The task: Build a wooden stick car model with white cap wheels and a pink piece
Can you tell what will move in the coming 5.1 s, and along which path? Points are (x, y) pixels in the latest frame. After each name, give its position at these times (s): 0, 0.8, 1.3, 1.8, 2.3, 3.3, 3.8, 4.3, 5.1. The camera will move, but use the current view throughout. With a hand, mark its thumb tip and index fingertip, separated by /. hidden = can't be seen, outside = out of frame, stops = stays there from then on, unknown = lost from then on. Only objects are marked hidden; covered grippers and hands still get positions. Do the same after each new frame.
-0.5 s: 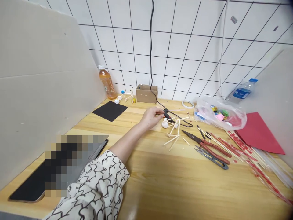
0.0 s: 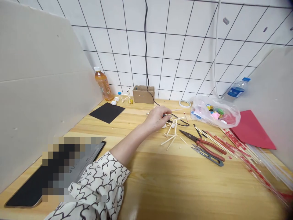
wooden stick car frame: (172, 131) (172, 131) (172, 131) (172, 131) (172, 131) (173, 129) (171, 129) (159, 127) (158, 127)
left hand: (170, 116)/(172, 115) (184, 150)/(190, 147) (196, 157)/(202, 144) (198, 161)/(199, 164) (224, 193)/(211, 185) (172, 119)/(170, 121) (167, 119)/(169, 121) (155, 120)/(156, 121) (150, 126)/(151, 124)

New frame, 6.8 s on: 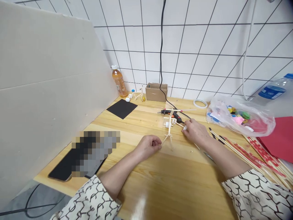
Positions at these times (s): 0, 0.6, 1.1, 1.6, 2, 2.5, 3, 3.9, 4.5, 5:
stick axle with two white cap wheels: (180, 125) (189, 147) (168, 157) (167, 153) (166, 153) (166, 153) (166, 152) stops
left hand: (161, 147)/(162, 147) (160, 147)/(162, 147) (160, 145)/(162, 147) (162, 143)/(162, 147) (164, 144)/(163, 147) (163, 143)/(161, 143) (159, 156)/(162, 150) (156, 152)/(159, 148) (158, 153)/(161, 149) (158, 153)/(161, 150)
right hand: (184, 129)/(186, 128) (197, 150)/(194, 148) (178, 161)/(173, 156) (175, 147)/(175, 148) (171, 146)/(172, 149) (170, 143)/(173, 147) (170, 142)/(173, 146) (168, 141)/(172, 145) (170, 142)/(172, 146) (171, 145)/(171, 146)

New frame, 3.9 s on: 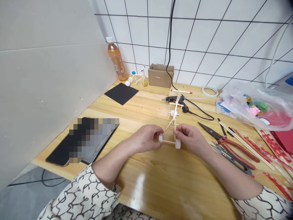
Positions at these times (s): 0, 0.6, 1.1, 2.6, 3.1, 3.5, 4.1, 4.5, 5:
stick axle with two white cap wheels: (169, 142) (170, 142) (171, 142) (172, 141) (172, 141) (173, 141) (173, 142) stops
left hand: (159, 142)/(163, 138) (161, 143)/(164, 139) (162, 143)/(164, 140) (170, 133)/(167, 139) (173, 130)/(170, 135) (174, 131)/(171, 136) (172, 135)/(170, 139) stops
right hand: (174, 132)/(177, 136) (176, 133)/(177, 137) (177, 135)/(176, 137) (178, 137)/(177, 139) (178, 138)/(178, 140) (178, 138)/(178, 141) (178, 138)/(179, 141) (178, 139)/(179, 141) (181, 147)/(179, 141)

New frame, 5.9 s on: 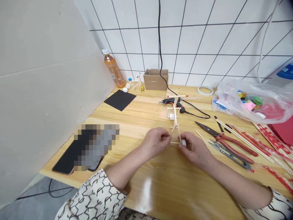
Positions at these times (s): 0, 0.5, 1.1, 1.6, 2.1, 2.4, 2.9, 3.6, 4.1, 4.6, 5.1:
left hand: (170, 138)/(169, 141) (171, 137)/(171, 142) (173, 138)/(172, 141) (173, 138)/(172, 141) (172, 138)/(172, 142) (172, 137)/(172, 142) (172, 138)/(171, 142) (172, 137)/(172, 141) (172, 139)/(171, 143) (172, 139)/(172, 143) (171, 146)/(173, 141)
right hand: (181, 145)/(179, 142) (182, 145)/(181, 143) (182, 144)/(181, 142) (182, 144)/(181, 143) (182, 144)/(181, 143) (182, 146)/(181, 142) (186, 149)/(181, 141) (186, 148)/(182, 142) (185, 148)/(182, 142) (183, 140)/(182, 141) (182, 138)/(183, 142)

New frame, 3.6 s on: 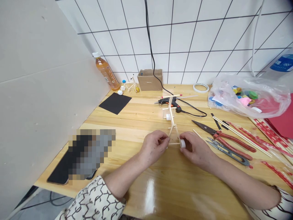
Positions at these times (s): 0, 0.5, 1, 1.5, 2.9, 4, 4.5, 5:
left hand: (168, 138)/(169, 142) (168, 140)/(168, 144) (168, 140)/(169, 145) (168, 147)/(170, 143) (169, 146)/(169, 142) (168, 144)/(169, 142) stops
right hand: (183, 148)/(179, 142) (183, 148)/(180, 142) (180, 141)/(179, 141) (179, 139)/(180, 143) (180, 140)/(181, 143) (178, 110)/(176, 113) (181, 111)/(180, 114) (181, 111)/(179, 113)

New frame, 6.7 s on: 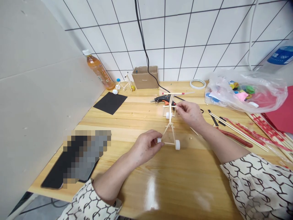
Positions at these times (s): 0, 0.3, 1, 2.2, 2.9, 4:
wooden stick car frame: (170, 116) (170, 116) (163, 119) (170, 118) stops
right hand: (176, 108)/(176, 111) (176, 109)/(175, 110) (167, 137)/(172, 140) (171, 135)/(180, 140) (170, 135)/(176, 141) (170, 136)/(175, 141)

